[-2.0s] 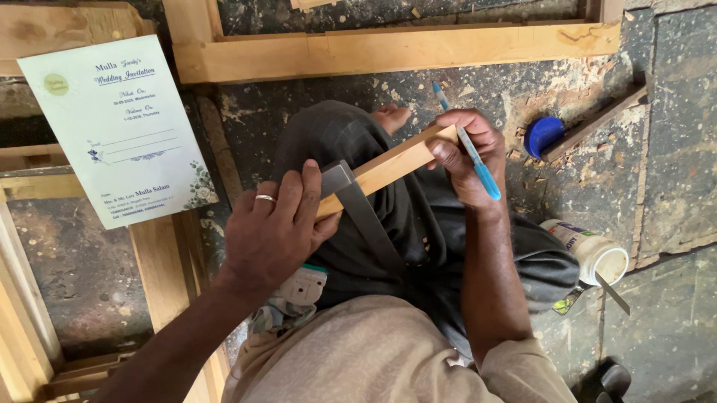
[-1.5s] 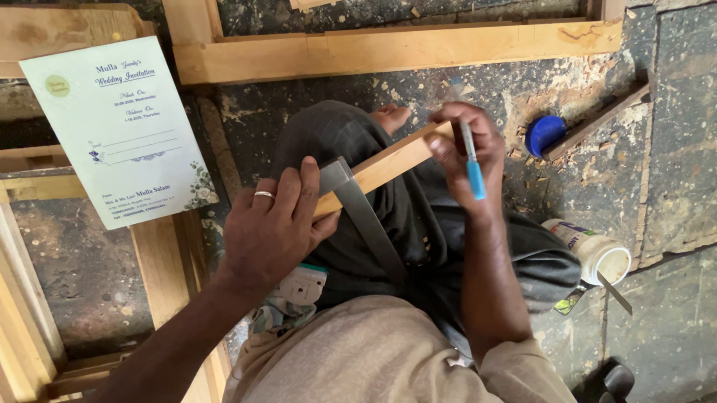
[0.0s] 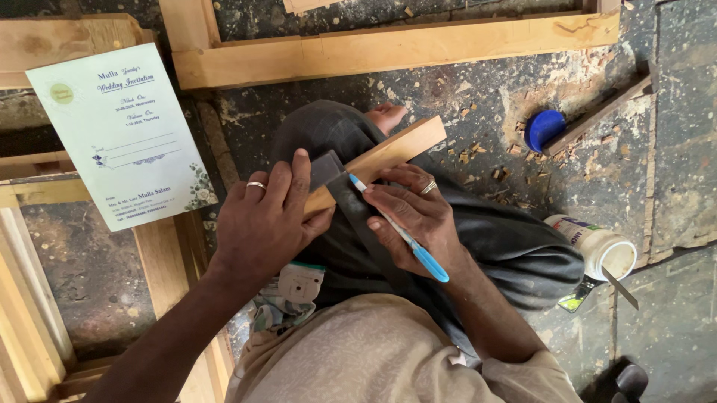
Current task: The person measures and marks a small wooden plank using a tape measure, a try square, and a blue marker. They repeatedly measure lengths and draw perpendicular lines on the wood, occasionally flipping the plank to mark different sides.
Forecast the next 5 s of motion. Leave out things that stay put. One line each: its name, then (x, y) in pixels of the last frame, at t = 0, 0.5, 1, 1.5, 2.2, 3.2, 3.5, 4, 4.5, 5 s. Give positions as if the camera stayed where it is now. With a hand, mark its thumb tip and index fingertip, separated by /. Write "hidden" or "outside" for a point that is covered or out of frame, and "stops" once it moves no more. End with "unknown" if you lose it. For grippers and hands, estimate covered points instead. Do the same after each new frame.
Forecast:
small wooden plank: (361, 169) (360, 167) (359, 165) (360, 161) (329, 161) (317, 163) (328, 164) (298, 162) (298, 162) (313, 149)
metal try square: (347, 198) (347, 196) (347, 196) (353, 199) (552, 93) (526, 167) stops
blue marker pen: (399, 228) (398, 226) (428, 232) (427, 238) (512, 142) (431, 171) (460, 162) (582, 151) (414, 263) (514, 135)
white tape measure: (300, 282) (300, 282) (300, 282) (300, 282) (300, 282) (300, 282) (300, 282) (294, 257) (361, 325) (192, 197)
left hand: (327, 205)/(300, 154) (327, 203)/(300, 153) (327, 199)/(301, 150) (326, 200)/(301, 147) (326, 210)/(301, 185) (381, 247)/(365, 221) (306, 216)/(279, 164) (326, 283)/(321, 252) (403, 344)/(400, 273) (214, 204)/(200, 191)
right hand: (367, 221)/(367, 193) (366, 217)/(367, 191) (390, 212)/(384, 197) (394, 233)/(398, 205) (515, 144)/(520, 130) (402, 170)/(399, 145) (419, 167)/(431, 131) (591, 130)/(574, 111) (365, 288)/(369, 264) (462, 126)/(487, 117)

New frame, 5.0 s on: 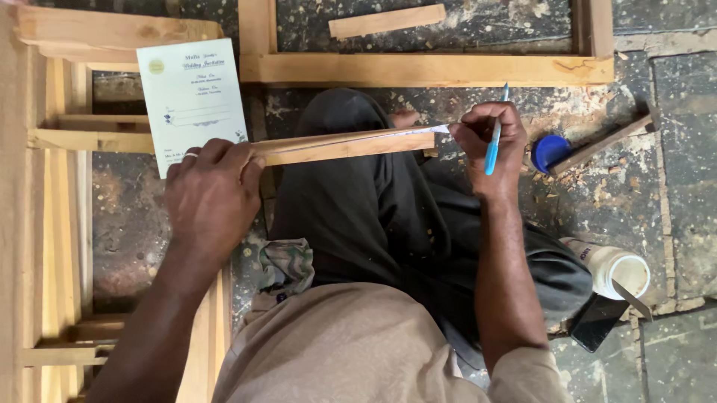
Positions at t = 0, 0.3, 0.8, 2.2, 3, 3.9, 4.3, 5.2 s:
blue marker pen: (496, 131) (487, 134) (486, 139) (418, 175) (420, 178) stops
right hand: (454, 127)/(472, 117) (445, 131)/(463, 119) (442, 137)/(462, 121) (400, 166)/(387, 153) (390, 169)/(389, 161) stops

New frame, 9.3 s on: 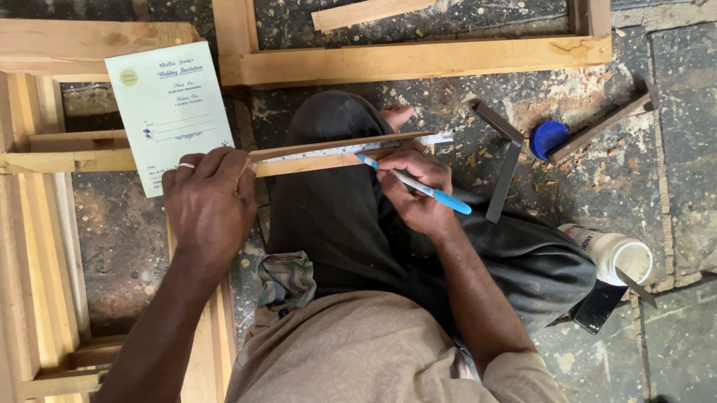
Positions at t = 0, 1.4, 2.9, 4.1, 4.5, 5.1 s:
blue marker pen: (413, 182) (404, 181) (399, 184) (393, 182) stops
right hand: (383, 174)/(381, 167) (375, 173)/(377, 168) (371, 176)/(372, 173) (367, 176)/(367, 171) stops

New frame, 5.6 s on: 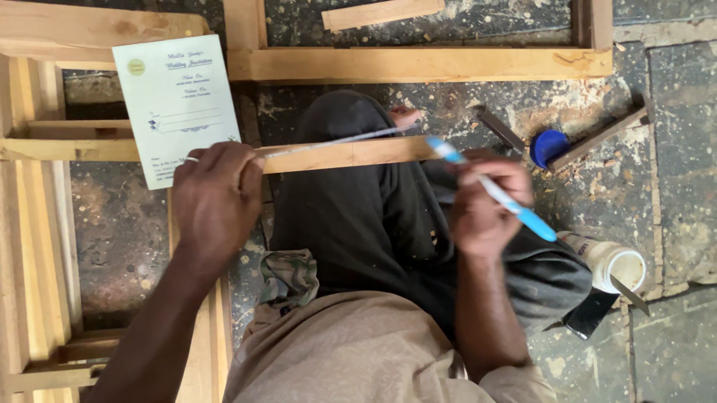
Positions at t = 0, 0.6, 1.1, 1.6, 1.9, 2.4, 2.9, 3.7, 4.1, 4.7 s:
small wooden plank: (338, 154) (349, 149) (349, 149) (349, 149) (349, 149) (348, 154) (353, 153) stops
metal try square: (512, 143) (516, 142) (519, 153) (524, 145) (498, 102) (323, 146) (345, 182) stops
blue marker pen: (492, 189) (512, 165) (509, 174) (515, 172) (482, 181) (392, 149) (396, 138) stops
white tape measure: (243, 162) (326, 196) (382, 52) (363, 52) (351, 53) (328, 53) stops
left hand: (254, 158)/(253, 157) (361, 215)/(351, 199) (409, 67)/(395, 49) (360, 35)/(359, 1) (427, 123)/(419, 13) (283, 151)/(267, 110) (323, 189)/(299, 121) (321, 185)/(296, 126) (320, 184)/(294, 126) (319, 186)/(294, 135)
right hand: (475, 181)/(471, 175) (486, 164)/(526, 157) (492, 172)/(519, 165) (496, 173)/(523, 162) (450, 190)/(476, 155) (393, 159)/(381, 130) (401, 153)/(381, 128) (398, 151)/(378, 129) stops

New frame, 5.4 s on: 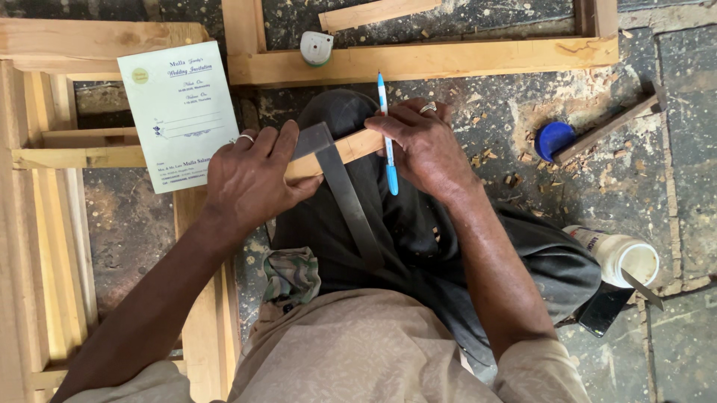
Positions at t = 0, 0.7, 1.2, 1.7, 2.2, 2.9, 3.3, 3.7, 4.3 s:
metal try square: (333, 168) (334, 167) (334, 168) (333, 169) (335, 168) (352, 165) stops
blue marker pen: (387, 133) (395, 135) (387, 170) (410, 186) (457, 174) (454, 123) (452, 125) (456, 127) (404, 193)
left hand: (316, 179)/(288, 124) (316, 179)/(289, 126) (318, 181)/(292, 126) (317, 183)/(291, 126) (316, 183)/(292, 127) (336, 176)/(308, 119) stops
right hand: (391, 146)/(371, 124) (382, 151)/(377, 120) (368, 167)/(364, 151) (389, 181)/(379, 165) (436, 158)/(429, 148) (422, 124)/(431, 105) (420, 127)/(429, 106) (438, 121)/(443, 99) (385, 187)/(384, 170)

